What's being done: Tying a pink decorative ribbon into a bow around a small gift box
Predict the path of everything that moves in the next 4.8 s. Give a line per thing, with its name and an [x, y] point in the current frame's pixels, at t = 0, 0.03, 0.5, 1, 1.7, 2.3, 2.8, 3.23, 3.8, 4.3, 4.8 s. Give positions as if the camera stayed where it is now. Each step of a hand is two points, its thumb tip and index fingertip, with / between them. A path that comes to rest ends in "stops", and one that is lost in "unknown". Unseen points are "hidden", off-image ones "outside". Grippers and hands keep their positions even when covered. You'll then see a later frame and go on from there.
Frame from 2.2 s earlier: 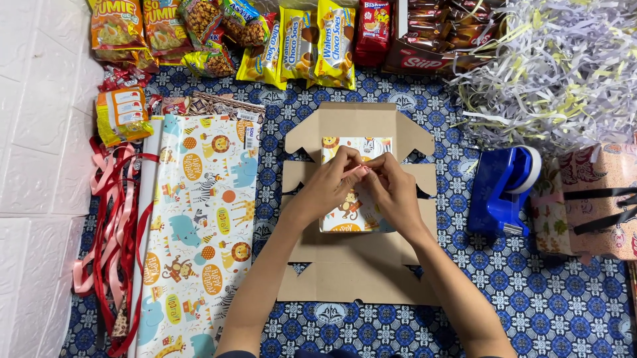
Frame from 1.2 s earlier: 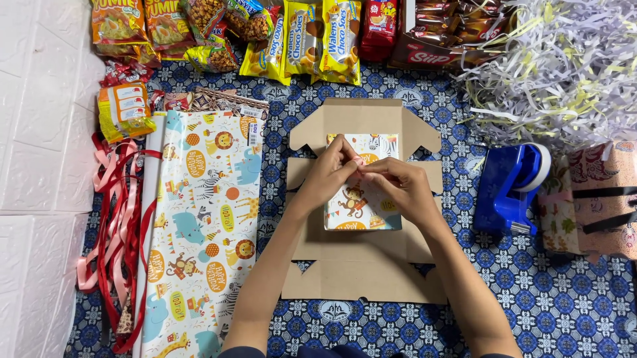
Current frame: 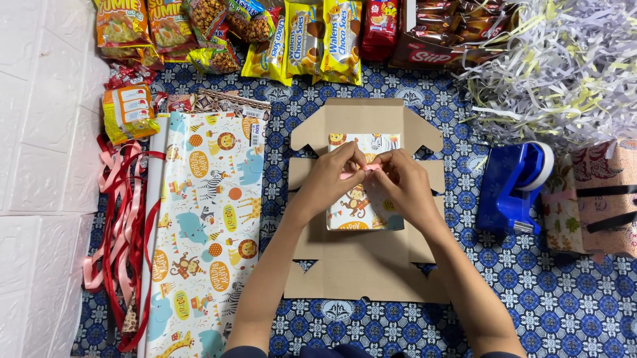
gift box wrapped in animal-print paper: [365, 182] [365, 182] [365, 182] [365, 182] [365, 182] [365, 182] [365, 182] [365, 182] [365, 182] [371, 151] [375, 151]
pink satin ribbon: [369, 168] [369, 168] [369, 170] [369, 170] [371, 168] [367, 166] [371, 176] [372, 173] [373, 171] [381, 160] [378, 162]
left hand: [365, 172]/[363, 168] [365, 172]/[364, 168] [364, 171]/[361, 167] [360, 176]/[357, 171] [345, 170]/[342, 168] [353, 169]/[350, 161] [347, 168]/[347, 162] [340, 166]/[351, 154] [344, 159]/[331, 158] [353, 158]/[324, 112] [351, 155]/[333, 105]
right hand: [376, 171]/[375, 166] [376, 172]/[375, 167] [381, 165]/[376, 165] [390, 158]/[386, 162] [404, 155]/[400, 158] [381, 174]/[376, 165] [379, 197]/[378, 192] [388, 244]/[384, 240] [393, 166]/[399, 156] [415, 146]/[405, 116] [409, 161]/[415, 124]

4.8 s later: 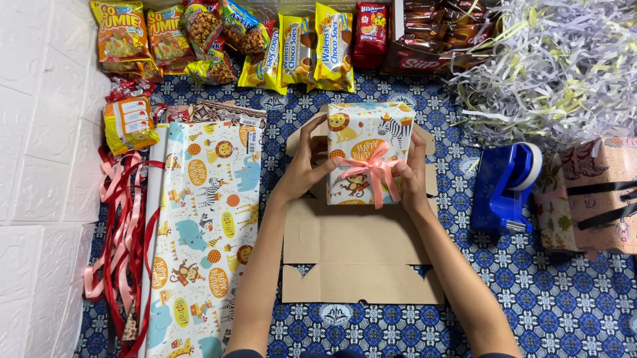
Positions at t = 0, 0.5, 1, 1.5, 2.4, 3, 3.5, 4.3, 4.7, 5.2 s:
gift box wrapped in animal-print paper: [368, 155] [368, 158] [365, 165] [369, 170] [361, 184] stops
pink satin ribbon: [371, 166] [365, 169] [364, 171] [370, 174] [360, 173] [362, 168] [362, 168] [360, 171] [363, 163] [362, 163]
left hand: [344, 160]/[325, 112] [338, 162]/[329, 120] [339, 165]/[324, 128] [345, 170]/[332, 122] [334, 156]/[325, 136] [285, 155]/[274, 137] [257, 160]/[251, 136] [353, 184]/[345, 186] [277, 176]/[270, 172] [341, 174]/[341, 162]
right hand: [401, 165]/[407, 128] [396, 168]/[410, 130] [404, 164]/[402, 134] [411, 162]/[415, 121] [419, 147]/[387, 136] [406, 165]/[395, 149] [407, 167]/[394, 153] [382, 176]/[387, 174] [456, 173]/[459, 172] [387, 161]/[377, 146]

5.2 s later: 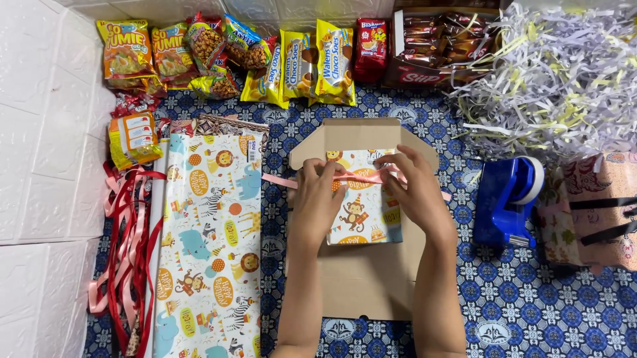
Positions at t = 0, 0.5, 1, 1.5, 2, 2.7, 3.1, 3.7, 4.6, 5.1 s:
pink satin ribbon: [363, 178] [364, 185] [365, 186] [362, 182] [368, 166] [403, 198] [409, 213] [416, 201] [379, 181] [382, 173]
left hand: [343, 189]/[343, 177] [341, 192]/[345, 176] [350, 194]/[345, 188] [350, 192]/[345, 189] [327, 164]/[335, 162] [223, 218]/[225, 217] [219, 240]/[251, 259] [309, 243]/[322, 259] [386, 181]/[391, 175] [377, 174]/[381, 179]
right hand: [389, 176]/[378, 162] [381, 189]/[373, 174] [383, 184]/[376, 183] [381, 177]/[377, 180] [431, 152]/[417, 155] [611, 219]/[577, 192] [636, 248]/[633, 192] [583, 229]/[520, 207] [389, 185]/[393, 157] [398, 185]/[394, 173]

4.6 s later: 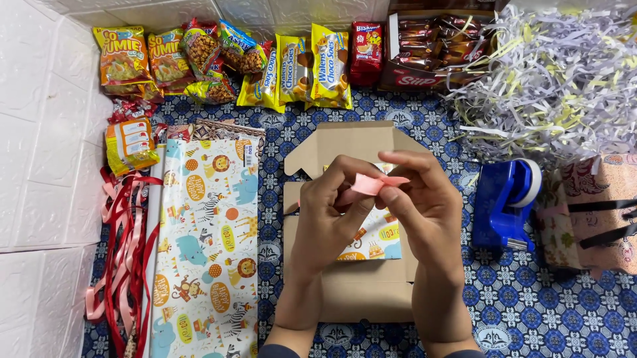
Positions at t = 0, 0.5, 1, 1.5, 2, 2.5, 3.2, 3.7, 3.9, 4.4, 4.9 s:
pink satin ribbon: [372, 185] [375, 177] [365, 189] [371, 192] [375, 193] [381, 189] [385, 201] [388, 200] [378, 199] [372, 191] [366, 197]
left hand: [378, 185]/[383, 180] [369, 178]/[374, 183] [355, 173]/[364, 184] [357, 178]/[366, 189] [372, 191]/[376, 204] [366, 186]/[375, 196] [366, 198]/[375, 202] [346, 201]/[358, 202] [318, 206]/[330, 208] [253, 188]/[259, 194] [228, 184]/[240, 196]
right hand: [382, 189]/[386, 161] [392, 189]/[387, 176] [385, 215]/[360, 208] [376, 211]/[376, 184] [393, 197]/[382, 189] [414, 189]/[398, 172] [415, 194]/[405, 181] [448, 176]/[441, 167] [473, 176]/[463, 168] [503, 180]/[494, 178] [504, 184]/[493, 187]

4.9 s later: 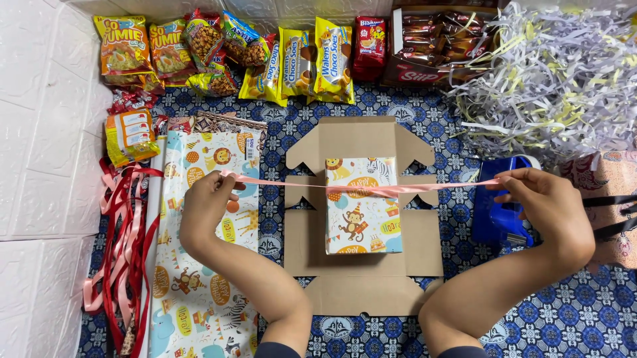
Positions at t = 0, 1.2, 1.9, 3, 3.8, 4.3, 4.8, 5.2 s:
left hand: [231, 175]/[242, 188] [341, 180]/[336, 168] [350, 188]/[347, 188] [357, 197]/[355, 195] [356, 197]/[346, 205] [359, 201]/[353, 199] [359, 197]/[349, 200] [359, 196]/[351, 201]
right hand: [506, 178]/[494, 182] [432, 171]/[424, 156] [383, 193]/[387, 188] [383, 198]/[376, 193] [385, 196]/[391, 197] [381, 202]/[384, 200] [386, 196]/[392, 203] [398, 184]/[390, 195]

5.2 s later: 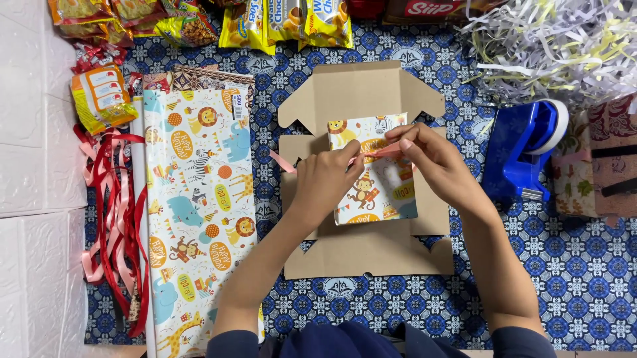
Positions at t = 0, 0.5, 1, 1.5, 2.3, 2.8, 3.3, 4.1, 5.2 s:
pink satin ribbon: [378, 152] [361, 159] [360, 150] [369, 152] [372, 150] [373, 153] [370, 147] [366, 147] [373, 150]
left hand: [360, 156]/[350, 163] [353, 155]/[349, 167] [346, 128]/[347, 151] [359, 143]/[368, 149] [361, 150]/[380, 125] [371, 156]/[376, 145] [369, 148]/[366, 146] [364, 144]/[362, 147] [369, 151]/[368, 148]
right hand: [403, 141]/[394, 154] [369, 163]/[363, 162] [383, 154]/[368, 154] [388, 156]/[370, 147] [380, 155]/[385, 120] [381, 153]/[378, 147] [384, 148]/[380, 143] [374, 160]/[365, 156] [375, 154]/[374, 146]

